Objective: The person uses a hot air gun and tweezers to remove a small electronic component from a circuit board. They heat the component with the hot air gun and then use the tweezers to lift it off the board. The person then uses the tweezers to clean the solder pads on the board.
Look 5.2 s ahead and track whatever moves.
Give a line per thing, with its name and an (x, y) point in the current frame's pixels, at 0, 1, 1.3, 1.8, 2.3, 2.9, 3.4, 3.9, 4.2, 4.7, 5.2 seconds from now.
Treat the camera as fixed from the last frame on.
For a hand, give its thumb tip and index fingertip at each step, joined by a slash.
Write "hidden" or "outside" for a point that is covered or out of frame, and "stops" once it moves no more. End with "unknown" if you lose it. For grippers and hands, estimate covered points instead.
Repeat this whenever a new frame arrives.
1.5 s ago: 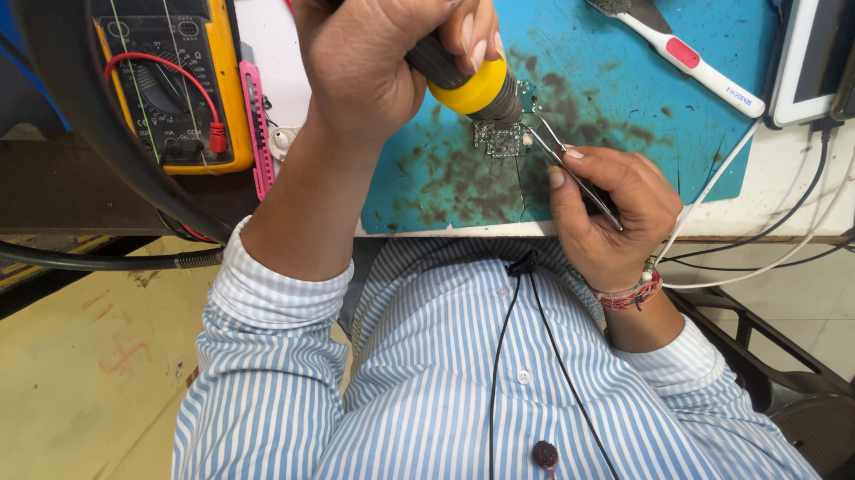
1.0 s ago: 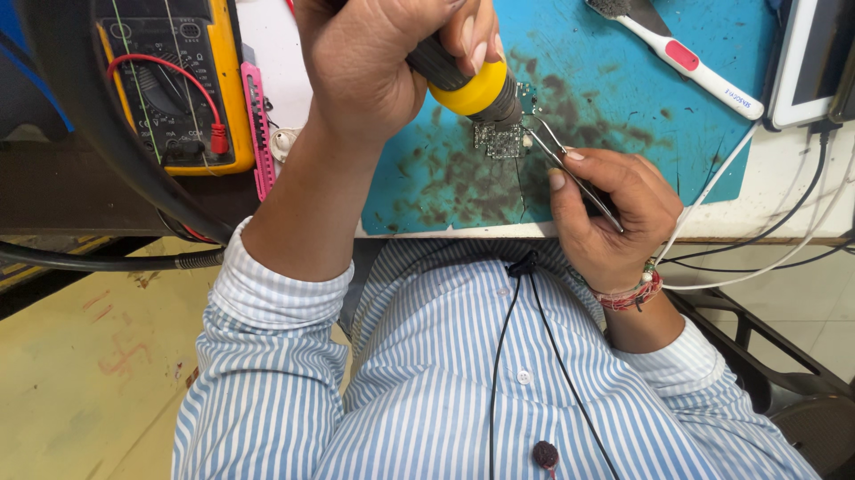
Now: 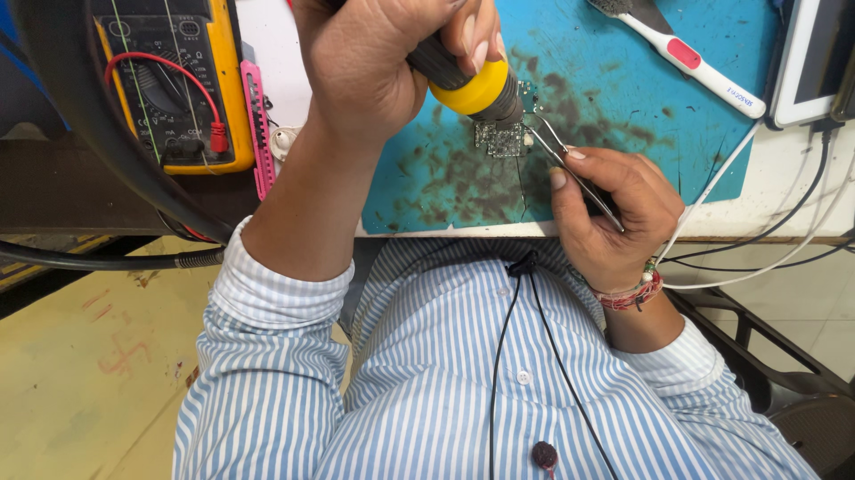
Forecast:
left hand: (441, 2)/(462, 21) outside/(473, 9) outside/(465, 19) stops

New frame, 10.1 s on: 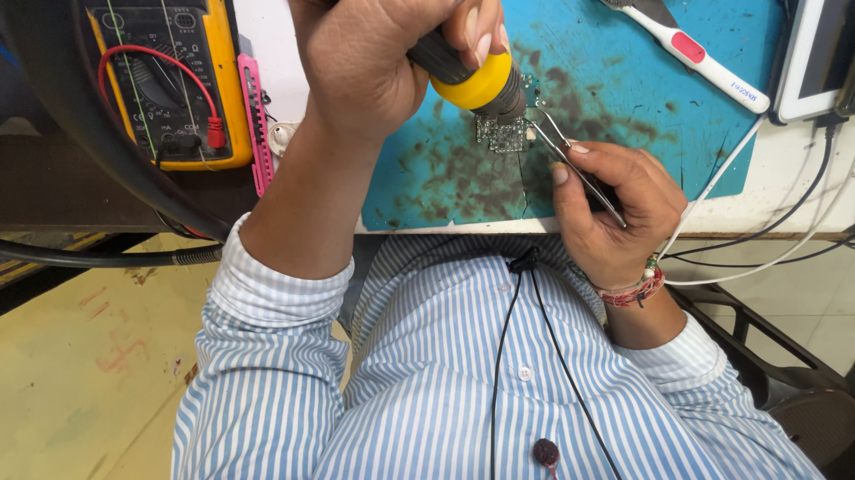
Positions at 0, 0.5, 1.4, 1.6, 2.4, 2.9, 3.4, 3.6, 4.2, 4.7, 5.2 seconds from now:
black and yellow hot air gun: (470, 77) (470, 76) (469, 79) (469, 78) (467, 77) (467, 79) (464, 81) (463, 80) outside outside outside
metal tweezers: (581, 169) (581, 169) (582, 167) (582, 167) (580, 169) (581, 166) (580, 167) (584, 168) (585, 168) (583, 169) (622, 138)
left hand: outside/(458, 29) outside/(459, 28) outside/(460, 26) outside/(459, 27) outside/(456, 28) outside/(457, 29) outside/(457, 30) outside/(447, 31) outside/(20, 202) outside (30, 216)/(128, 182)
right hand: (564, 163)/(577, 153) (565, 162)/(577, 152) (565, 162)/(580, 150) (565, 162)/(579, 150) (565, 163)/(577, 154) (565, 162)/(580, 150) (564, 162)/(579, 150) (568, 161)/(584, 148) (571, 164)/(588, 149) (567, 167)/(584, 153) (606, 141)/(618, 122)

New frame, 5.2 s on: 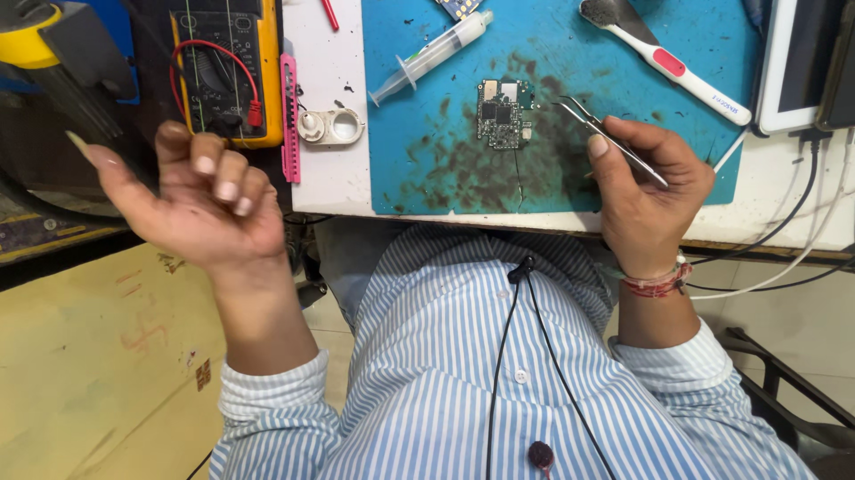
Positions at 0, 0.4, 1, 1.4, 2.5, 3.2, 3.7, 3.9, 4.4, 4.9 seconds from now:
metal tweezers: (613, 141) (597, 147) (606, 152) (621, 129) (616, 129) (615, 129) (614, 129) (618, 130) (603, 135) (603, 135)
left hand: (102, 165)/(185, 146) (422, 157)/(415, 166) (464, 153)/(449, 157) (468, 156)/(452, 160) (468, 157)/(455, 164) stops
right hand: (599, 144)/(609, 128) (586, 147)/(593, 138) (591, 152)/(601, 137) (606, 138)/(614, 117) (601, 136)/(608, 117) (602, 137)/(609, 117) (600, 134)/(606, 116) (603, 134)/(610, 118) (590, 142)/(594, 124) (590, 143)/(593, 125)

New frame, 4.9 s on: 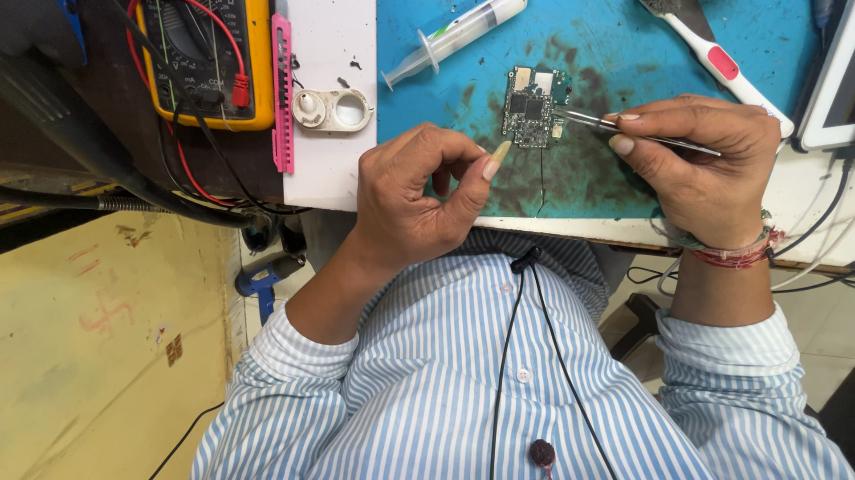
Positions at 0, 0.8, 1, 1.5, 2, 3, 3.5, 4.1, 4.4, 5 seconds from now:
black and yellow hot air gun: outside outside outside outside outside outside (308, 181) (520, 101) (529, 57) (523, 50)
metal tweezers: (639, 132) (648, 127) (655, 124) (630, 153) (629, 147) (625, 146) (641, 143) (632, 151) (625, 159) (614, 163)
left hand: (494, 159)/(476, 168) (494, 161)/(476, 166) (494, 161)/(477, 167) (413, 157)/(406, 145) (11, 156)/(85, 122) outside (44, 291)/(118, 157) outside/(502, 34) outside outside
right hand: (622, 139)/(629, 120) (625, 132)/(637, 110) (640, 131)/(652, 116) (618, 152)/(632, 146) (613, 147)/(629, 137) (609, 145)/(627, 124) (626, 149)/(646, 116) (618, 148)/(629, 133) (609, 154)/(621, 143) (602, 157)/(614, 146)

